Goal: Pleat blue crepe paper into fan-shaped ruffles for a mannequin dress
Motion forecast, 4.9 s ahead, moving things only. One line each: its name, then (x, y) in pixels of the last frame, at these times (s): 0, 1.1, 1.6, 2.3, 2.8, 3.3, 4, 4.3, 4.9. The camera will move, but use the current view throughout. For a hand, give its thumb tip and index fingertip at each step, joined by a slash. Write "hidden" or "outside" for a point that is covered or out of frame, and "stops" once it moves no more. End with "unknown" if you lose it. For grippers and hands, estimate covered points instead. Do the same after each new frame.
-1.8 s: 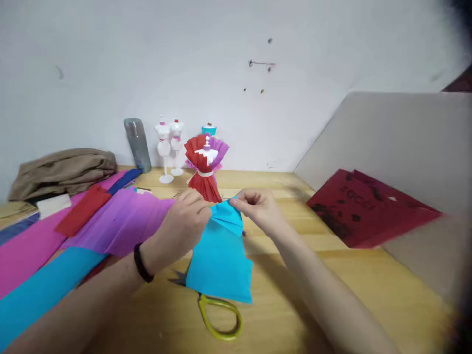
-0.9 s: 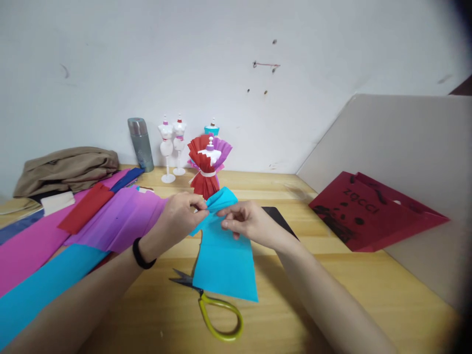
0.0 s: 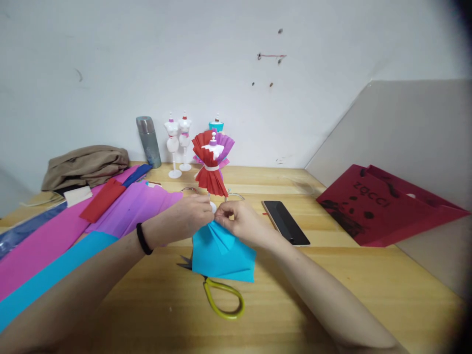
blue crepe paper sheet: (223, 251) (222, 253) (221, 249) (219, 247) (220, 243) stops
right hand: (218, 218)/(219, 224) (216, 232)/(215, 232) (230, 230)/(228, 232) (233, 220)/(232, 224) (226, 235)/(242, 235) (208, 227)/(216, 230) (219, 224)/(224, 229) (223, 225)/(226, 230) (223, 228)/(226, 232)

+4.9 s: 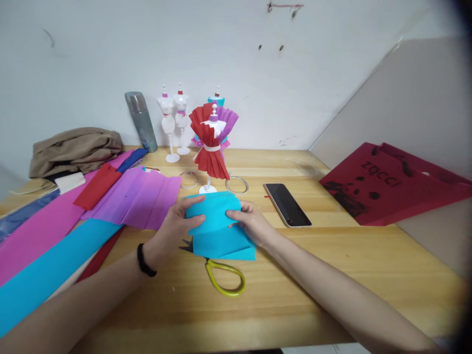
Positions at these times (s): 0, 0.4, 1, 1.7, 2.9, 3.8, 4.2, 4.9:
left hand: (211, 217)/(206, 199) (212, 219)/(205, 204) (210, 218)/(203, 203) (213, 223)/(207, 210) (207, 213)/(208, 207) (213, 220)/(213, 214) (213, 222)/(213, 212) (209, 222)/(207, 211)
right hand: (224, 212)/(227, 215) (225, 211)/(225, 206) (225, 220)/(227, 205) (223, 223)/(218, 219) (223, 227)/(223, 227) (224, 226)/(223, 229) (224, 226)/(222, 229) (236, 206)/(235, 192)

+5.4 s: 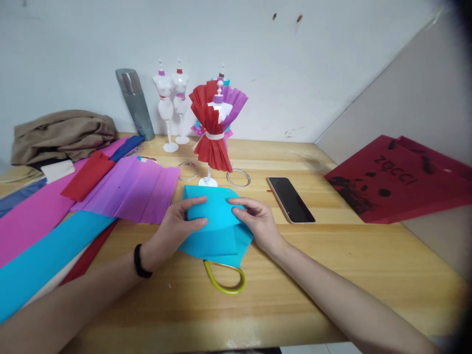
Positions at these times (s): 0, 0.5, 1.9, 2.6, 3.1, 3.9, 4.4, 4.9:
right hand: (232, 209)/(229, 202) (230, 211)/(227, 205) (220, 227)/(216, 228) (220, 223)/(214, 221) (223, 220)/(216, 223) (222, 224)/(218, 228) stops

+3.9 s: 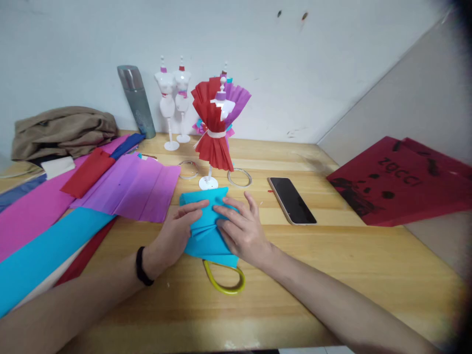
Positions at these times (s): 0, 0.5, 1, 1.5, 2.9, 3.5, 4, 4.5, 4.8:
right hand: (222, 223)/(218, 227) (222, 221)/(218, 224) (222, 224)/(217, 227) (223, 223)/(218, 227) (222, 222)/(218, 226) (221, 225)/(218, 228) (225, 226)/(217, 228) (224, 237)/(216, 234) (220, 238)/(213, 234)

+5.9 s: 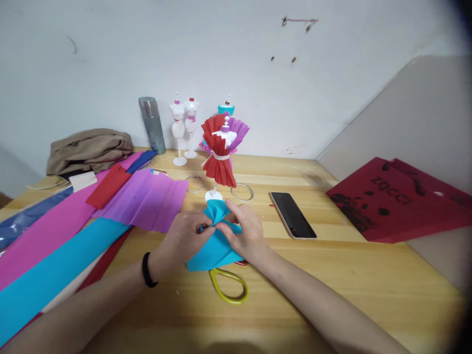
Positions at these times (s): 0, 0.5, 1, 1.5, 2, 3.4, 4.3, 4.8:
blue crepe paper sheet: (215, 239) (216, 232) (215, 231) (214, 233) (211, 229) (226, 238) (224, 232) (220, 228)
left hand: (212, 226)/(210, 236) (204, 216)/(202, 223) (202, 214)/(200, 224) (207, 221)/(204, 230) (204, 210)/(204, 211) (207, 215)/(206, 184) (216, 212)/(216, 204) (203, 195)/(207, 194)
right hand: (219, 223)/(224, 200) (236, 216)/(232, 200) (221, 221)/(224, 220) (219, 220)/(219, 219) (220, 222)/(220, 212) (225, 209)/(214, 199) (233, 189)/(231, 182) (224, 203)/(221, 173)

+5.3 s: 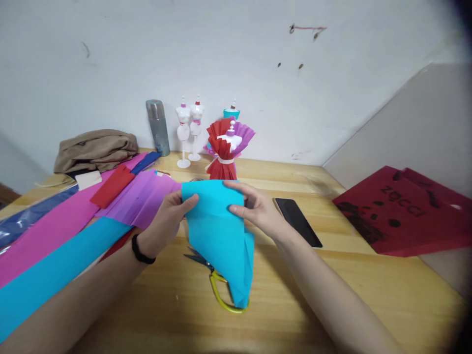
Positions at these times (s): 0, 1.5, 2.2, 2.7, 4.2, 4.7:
blue crepe paper sheet: (221, 233) (226, 231) (227, 235) (225, 233) (228, 233) (234, 230)
right hand: (229, 206)/(223, 184) (246, 186)/(247, 190) (247, 185)/(244, 186) (245, 187)/(233, 183) (247, 188)/(250, 192) (251, 183)/(256, 188)

